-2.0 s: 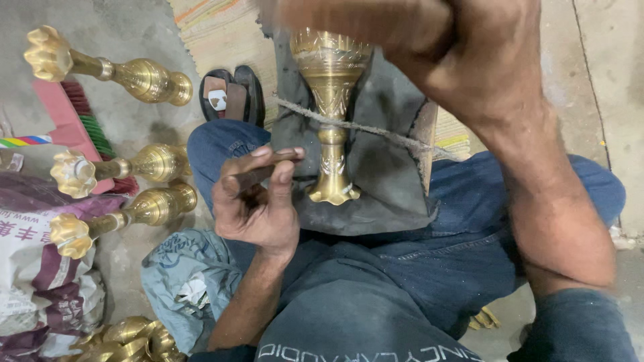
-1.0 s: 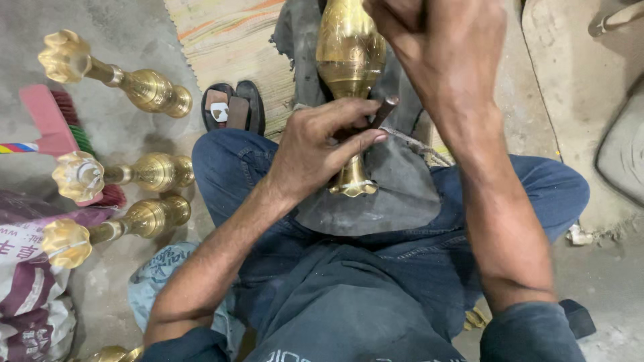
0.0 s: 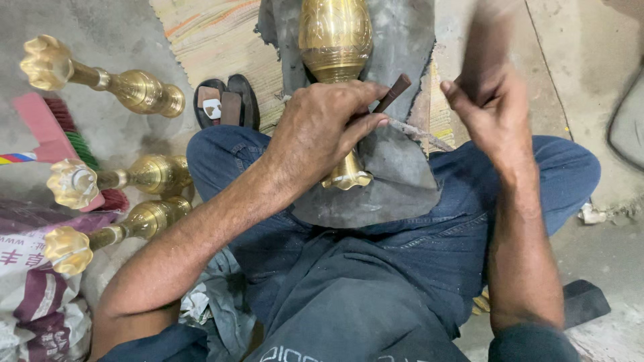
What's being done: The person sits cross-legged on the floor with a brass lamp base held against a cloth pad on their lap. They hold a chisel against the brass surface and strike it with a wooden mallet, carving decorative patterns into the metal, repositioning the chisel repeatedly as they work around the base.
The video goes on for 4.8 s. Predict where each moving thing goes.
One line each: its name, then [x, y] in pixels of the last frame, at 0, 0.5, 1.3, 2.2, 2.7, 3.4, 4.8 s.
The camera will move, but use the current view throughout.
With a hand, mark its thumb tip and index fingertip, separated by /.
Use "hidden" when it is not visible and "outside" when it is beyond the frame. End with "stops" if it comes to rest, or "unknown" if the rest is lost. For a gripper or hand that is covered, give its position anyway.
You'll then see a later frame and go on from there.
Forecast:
dark metal chisel: [384, 103] [384, 108] [381, 112] [375, 120] [371, 125] [375, 121] [366, 130]
wooden block mallet: [486, 55] [452, 93] [450, 102] [452, 102] [502, 86] [529, 69] [459, 109]
left hand: [386, 125]/[382, 100] [387, 128]/[383, 106] [382, 134]/[383, 111] [375, 140]/[382, 112] [368, 146]/[376, 116] [373, 143]/[380, 114] [362, 151]/[373, 123]
right hand: [450, 96]/[463, 90] [446, 99]/[462, 93] [445, 111]/[465, 102] [458, 112]/[479, 104] [458, 109]/[484, 97] [468, 116]/[484, 108] [466, 121]/[490, 101]

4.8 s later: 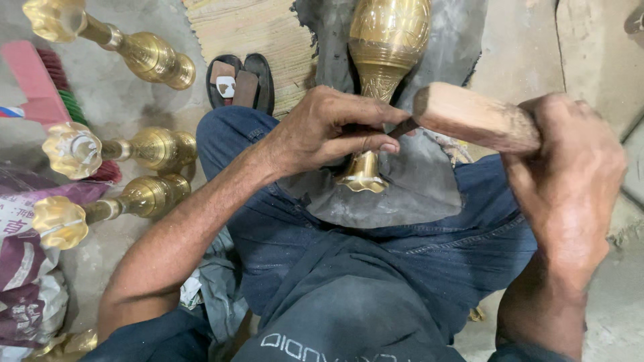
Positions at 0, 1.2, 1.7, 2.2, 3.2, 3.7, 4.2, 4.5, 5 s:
dark metal chisel: [396, 132] [389, 130] [338, 91] [388, 110] [410, 127] [403, 131] [408, 133] [406, 135] [399, 138]
wooden block mallet: [493, 124] [506, 100] [375, 204] [381, 195] [540, 114] [527, 124] [506, 142] [517, 129] [479, 141]
left hand: [390, 153]/[404, 125] [376, 151]/[396, 123] [345, 110]/[350, 76] [386, 140]/[392, 105] [406, 149]/[412, 125] [396, 149]/[411, 122] [400, 154]/[410, 127] [397, 155]/[408, 129] [392, 158]/[405, 130]
right hand: [498, 137]/[529, 120] [509, 140]/[534, 103] [383, 219]/[376, 180] [395, 206]/[395, 177] [484, 156]/[515, 135] [477, 155]/[509, 147] [481, 168]/[512, 145] [483, 162]/[513, 146] [488, 157]/[517, 141]

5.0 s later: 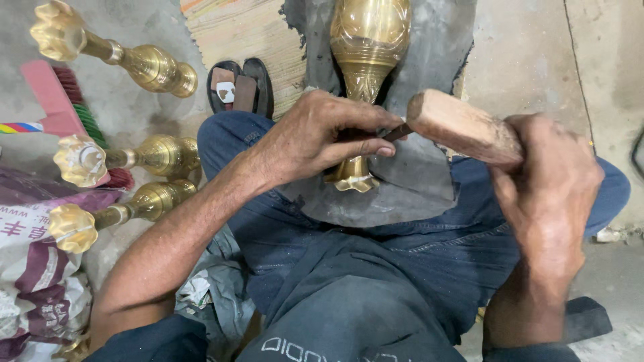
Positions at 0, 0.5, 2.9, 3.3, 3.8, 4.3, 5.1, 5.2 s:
dark metal chisel: [392, 135] [383, 137] [365, 107] [360, 106] stops
wooden block mallet: [478, 134] [498, 131] outside [434, 70] [450, 70] [457, 46] [449, 46] [439, 71]
left hand: [385, 155]/[399, 127] [372, 157]/[389, 131] [372, 130]/[361, 92] [366, 127]/[358, 95] [365, 128]/[359, 96] [367, 130]/[357, 96] [365, 131]/[353, 98] [367, 132]/[357, 101]
right hand: [488, 150]/[517, 132] [492, 148]/[519, 124] outside [449, 100]/[457, 51] [470, 85]/[487, 58] [461, 83]/[488, 54] [462, 85]/[488, 60] [461, 87]/[489, 63]

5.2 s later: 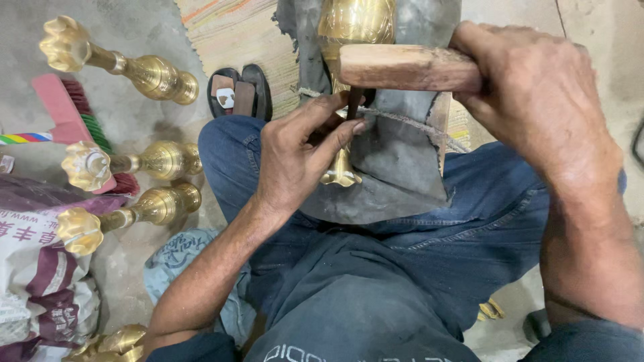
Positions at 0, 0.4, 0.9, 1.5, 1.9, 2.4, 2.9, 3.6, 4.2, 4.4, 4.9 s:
wooden block mallet: [428, 68] [434, 48] [429, 50] [428, 53] [419, 62] [420, 66] [421, 45] [427, 42] [426, 64] [447, 25] [425, 64]
right hand: [450, 83]/[475, 59] [447, 90]/[465, 52] [446, 76]/[472, 48] [444, 76]/[462, 37] [440, 80]/[455, 40] [446, 80]/[461, 40] [438, 80]/[459, 45] [448, 70]/[470, 39] [451, 79]/[465, 49] [443, 72]/[463, 35] [445, 80]/[463, 44]

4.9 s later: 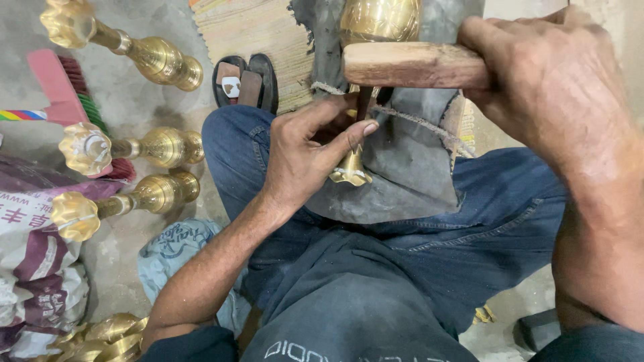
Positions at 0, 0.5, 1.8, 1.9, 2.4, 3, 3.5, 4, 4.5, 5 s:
wooden block mallet: [443, 65] [436, 68] [470, 24] [433, 64] [435, 61] [437, 39] [434, 62] [433, 62] [440, 32] [433, 39]
right hand: [461, 83]/[483, 48] [459, 81]/[480, 42] [459, 72]/[475, 42] [461, 78]/[478, 51] [466, 78]/[476, 45] [451, 76]/[471, 35] [466, 77]/[474, 46] [468, 70]/[478, 47] [465, 62]/[466, 21] [455, 75]/[464, 45]

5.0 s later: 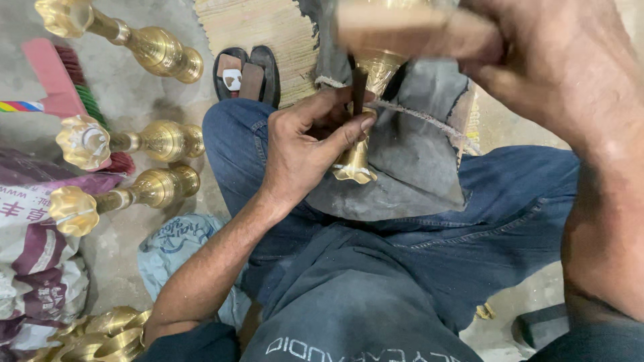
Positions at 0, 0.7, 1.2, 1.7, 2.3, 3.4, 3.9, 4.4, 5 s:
dark metal chisel: [358, 99] [356, 102] [356, 100] [356, 99] [353, 99] [350, 99] [334, 114] [377, 108] [382, 103]
wooden block mallet: [443, 32] [436, 56] [444, 28] [473, 18] [438, 43] [427, 42] [435, 14] outside [464, 75]
left hand: [365, 123]/[362, 95] [364, 123]/[361, 95] [365, 125]/[362, 102] [364, 122]/[363, 97] [362, 126]/[361, 102] [357, 122]/[356, 99] [349, 123]/[343, 101] [379, 134]/[376, 96] [380, 130]/[382, 103]
right hand: [464, 70]/[474, 39] [472, 71]/[469, 30] [465, 64]/[473, 29] [469, 55]/[465, 25] [464, 58]/[476, 34] [464, 38]/[476, 12] unknown

